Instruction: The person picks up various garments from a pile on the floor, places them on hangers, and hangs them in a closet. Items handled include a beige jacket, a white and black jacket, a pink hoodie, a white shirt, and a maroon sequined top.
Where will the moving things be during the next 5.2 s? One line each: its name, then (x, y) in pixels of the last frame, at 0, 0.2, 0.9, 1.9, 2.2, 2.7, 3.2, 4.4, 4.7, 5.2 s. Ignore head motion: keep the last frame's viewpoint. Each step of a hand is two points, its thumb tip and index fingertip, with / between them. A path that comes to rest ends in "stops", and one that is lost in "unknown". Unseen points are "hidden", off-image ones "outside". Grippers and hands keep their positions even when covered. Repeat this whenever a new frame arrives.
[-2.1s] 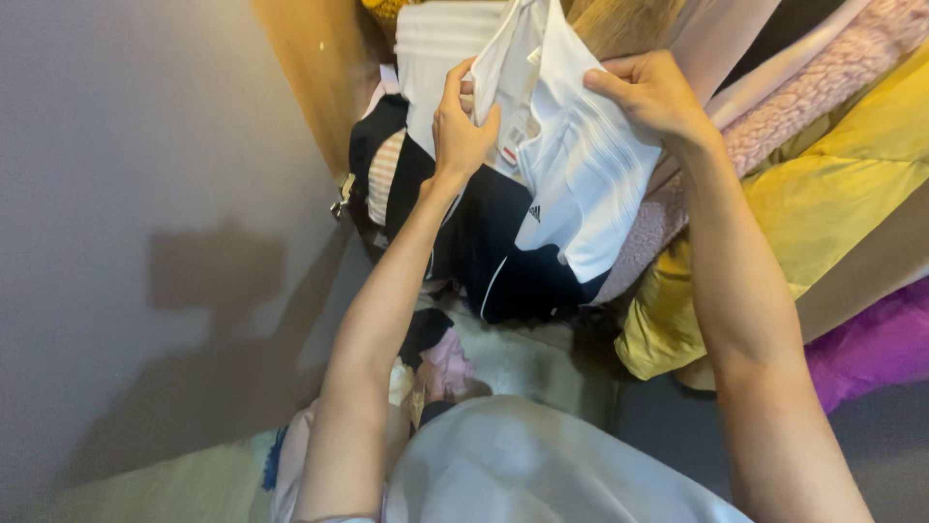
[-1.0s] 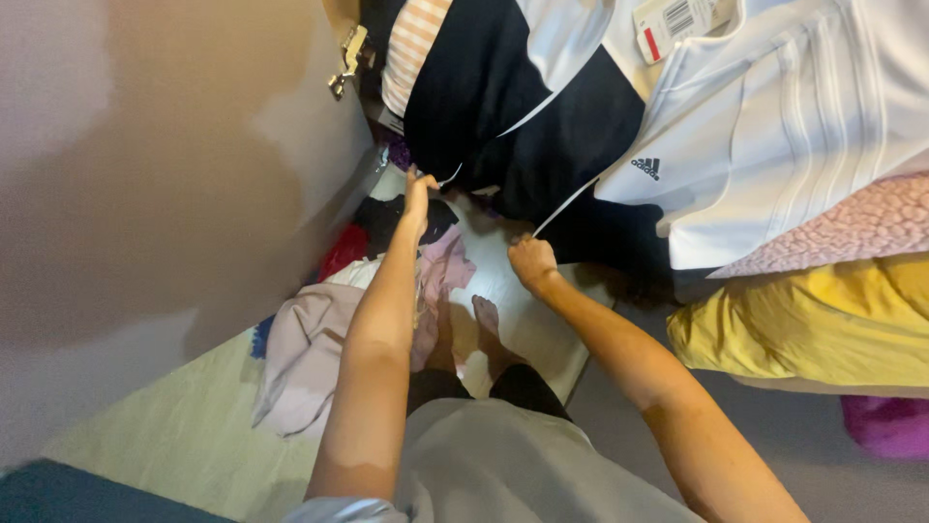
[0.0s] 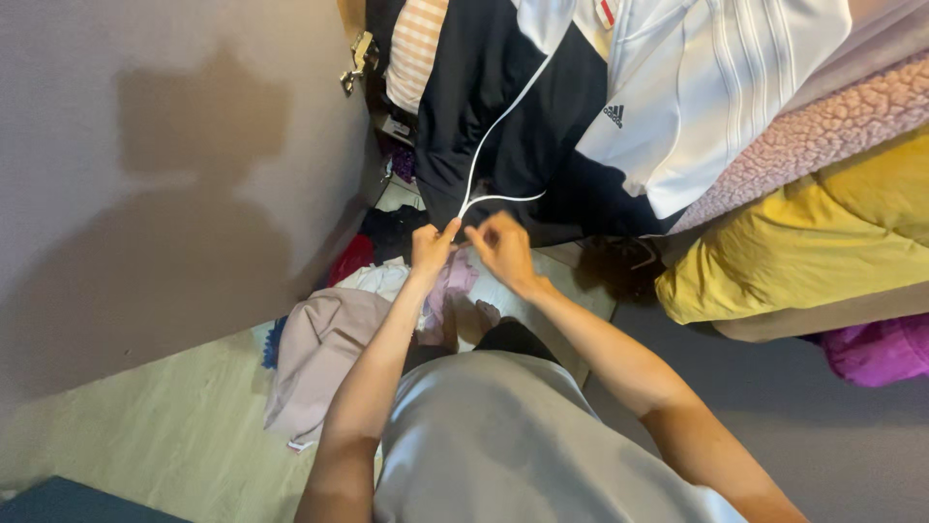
white and black track jacket: (588, 109) (586, 102) (578, 106) (572, 115) (573, 118) (580, 112) (590, 105) (572, 76) (586, 42) (586, 42)
left hand: (457, 221)/(449, 241) (460, 215)/(461, 227) (458, 218)/(459, 233) (460, 216)/(467, 230) (461, 226)/(468, 226) (452, 228)/(457, 233) (458, 246)/(454, 232) (453, 212)/(419, 203) (456, 218)/(449, 212) (392, 310)/(389, 309)
right hand: (469, 230)/(477, 231) (485, 234)/(473, 241) (494, 221)/(494, 221) (481, 229)/(492, 231) (477, 243)/(486, 237) (460, 249)/(463, 236) (460, 235)/(466, 234) (601, 1)/outside (481, 198)/(491, 195) (433, 294)/(435, 291)

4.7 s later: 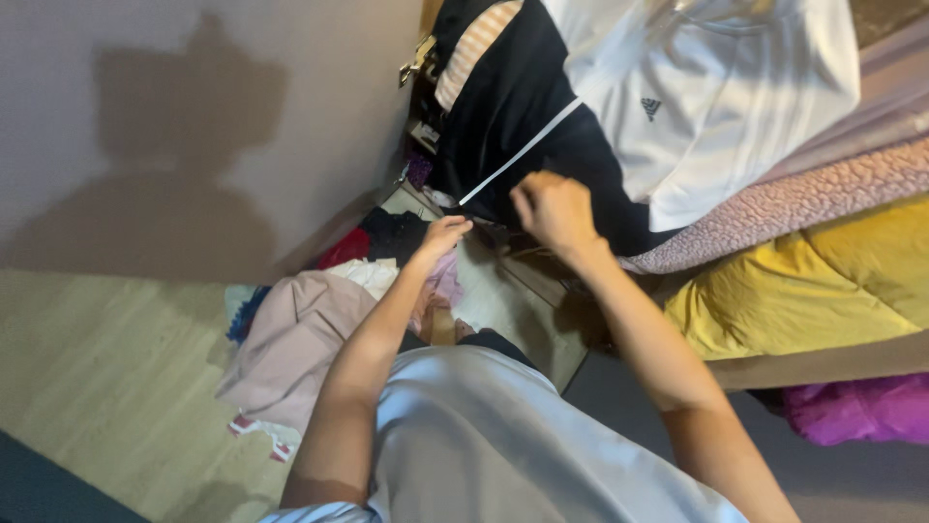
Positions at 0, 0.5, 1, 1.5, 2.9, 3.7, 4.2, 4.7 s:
white and black track jacket: (617, 109) (617, 109) (617, 109) (617, 109) (617, 109) (673, 96) (668, 86) (723, 88)
beige-pink blazer: (293, 341) (293, 341) (294, 361) (296, 357) (440, 184) (512, 187) (503, 169) (485, 190)
left hand: (469, 223)/(462, 218) (386, 299)/(383, 298) (339, 360)/(339, 369) (346, 367)/(345, 371) (360, 202)/(340, 159) (551, 43)/outside (530, 66)/(516, 22) (508, 54)/(492, 30)
right hand: (516, 193)/(524, 192) (438, 285)/(439, 283) (388, 333)/(388, 331) (384, 338)/(381, 335) (466, 102)/(448, 80) outside outside outside/(885, 16)

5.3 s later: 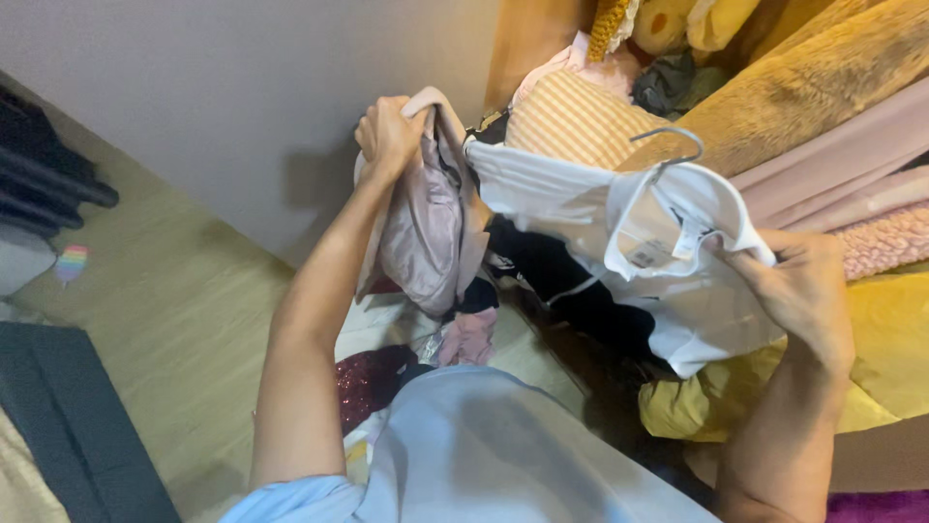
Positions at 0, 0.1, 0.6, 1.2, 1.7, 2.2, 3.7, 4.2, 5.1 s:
white and black track jacket: (631, 254) (612, 267) (521, 282) (567, 337) (515, 308) (496, 286) (529, 303) (567, 298) (541, 315)
beige-pink blazer: (428, 211) (417, 198) (400, 154) (404, 210) (400, 191) (419, 189) (460, 242) (451, 284) (421, 285)
metal clothes hanger: (663, 167) (634, 184) (537, 176) (550, 310) (527, 220) (500, 219) (557, 235) (571, 216) (512, 234)
left hand: (425, 106)/(414, 111) (411, 94)/(401, 103) (390, 86)/(385, 80) (373, 108)/(366, 112) (360, 142)/(360, 144) (439, 201)/(438, 180) (436, 239)/(399, 183) (360, 176)/(331, 175) (502, 228)/(463, 227)
right hand: (719, 247)/(719, 237) (701, 258)/(699, 246) (587, 251)/(586, 252) (628, 325)/(615, 313) (587, 280)/(578, 277) (533, 270)/(528, 266) (528, 228)/(520, 217) (539, 228)/(530, 219) (490, 294)/(473, 271)

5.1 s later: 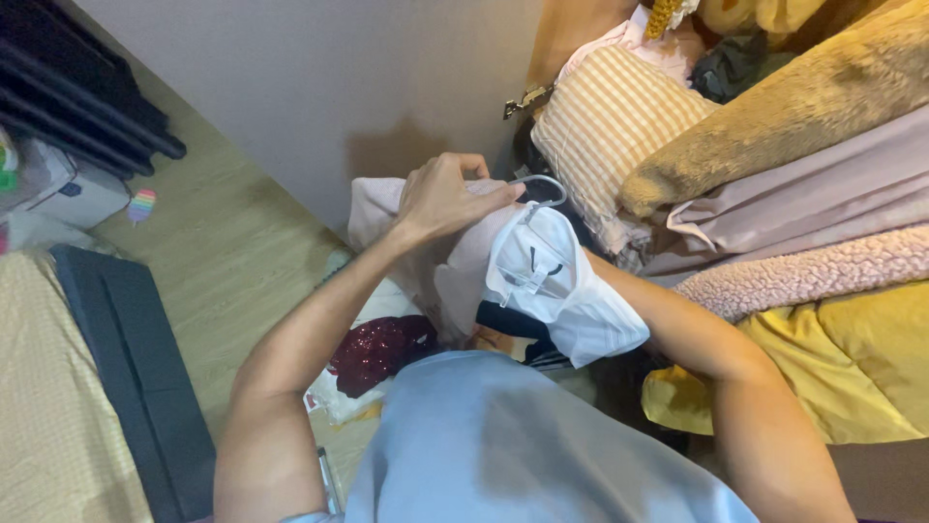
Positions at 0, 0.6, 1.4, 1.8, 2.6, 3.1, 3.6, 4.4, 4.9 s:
white and black track jacket: (552, 291) (533, 289) (439, 194) (419, 188) (411, 186) (406, 176) (487, 142) (594, 147) (841, 135)
beige-pink blazer: (436, 247) (452, 219) (409, 220) (419, 219) (411, 200) (428, 222) (452, 196) (556, 182) (784, 276)
metal clothes hanger: (531, 206) (471, 228) (329, 113) (347, 118) (373, 139) (415, 94) (465, 42) (645, 25) outside
left hand: (517, 195)/(481, 191) (455, 257)/(437, 196) (342, 155)/(311, 159) (357, 161)/(331, 143) (363, 125)/(341, 91) (339, 106)/(318, 76) (413, 121)/(402, 114) (618, 64)/(613, 7) outside
right hand: (505, 267)/(491, 243) (539, 166)/(539, 151) (566, 158)/(560, 118) (465, 220)/(446, 162) (420, 117)/(434, 128) (403, 58)/(418, 63) (472, 9)/(482, 18) (662, 192)/(658, 143) outside

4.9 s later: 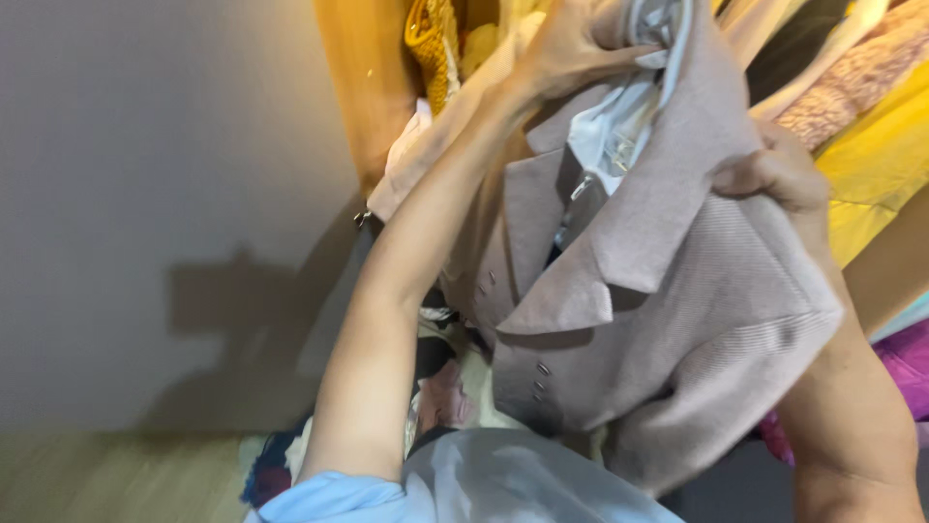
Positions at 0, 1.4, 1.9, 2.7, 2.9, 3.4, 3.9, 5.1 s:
white and black track jacket: (607, 145) hidden hidden (604, 34) stops
beige-pink blazer: (639, 269) (635, 159) (585, 165) (639, 207) (657, 213) (633, 194) (631, 211) (592, 198)
left hand: (644, 50)/outside outside outside (530, 136)/(503, 109) (514, 129)/(499, 106) (496, 136)/(496, 123) (524, 166)/(518, 161) (613, 96)/(611, 91)
right hand: (735, 175)/(706, 138) outside outside (600, 138)/(591, 131) (587, 141)/(579, 135) (642, 49)/(634, 43) (615, 101)/(605, 94) (670, 83)/(653, 75)

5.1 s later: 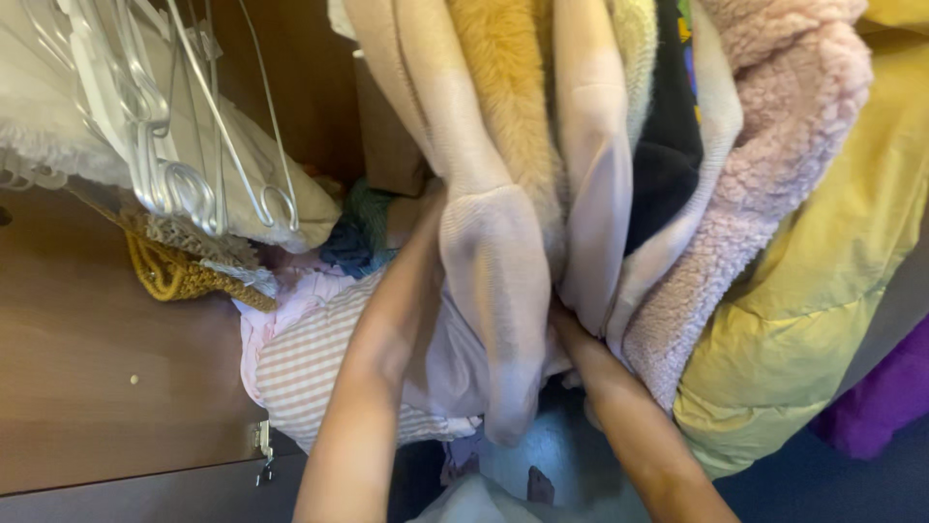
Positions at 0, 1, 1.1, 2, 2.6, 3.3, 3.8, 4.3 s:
beige-pink blazer: (479, 240) (481, 240) (480, 244) (518, 231) (524, 208) (488, 254) stops
left hand: (440, 178)/(434, 167) outside unknown
right hand: (511, 226)/(484, 215) (517, 212)/(484, 190) (522, 241)/(494, 213) (464, 342)/(467, 307) (425, 384)/(418, 337) outside outside outside

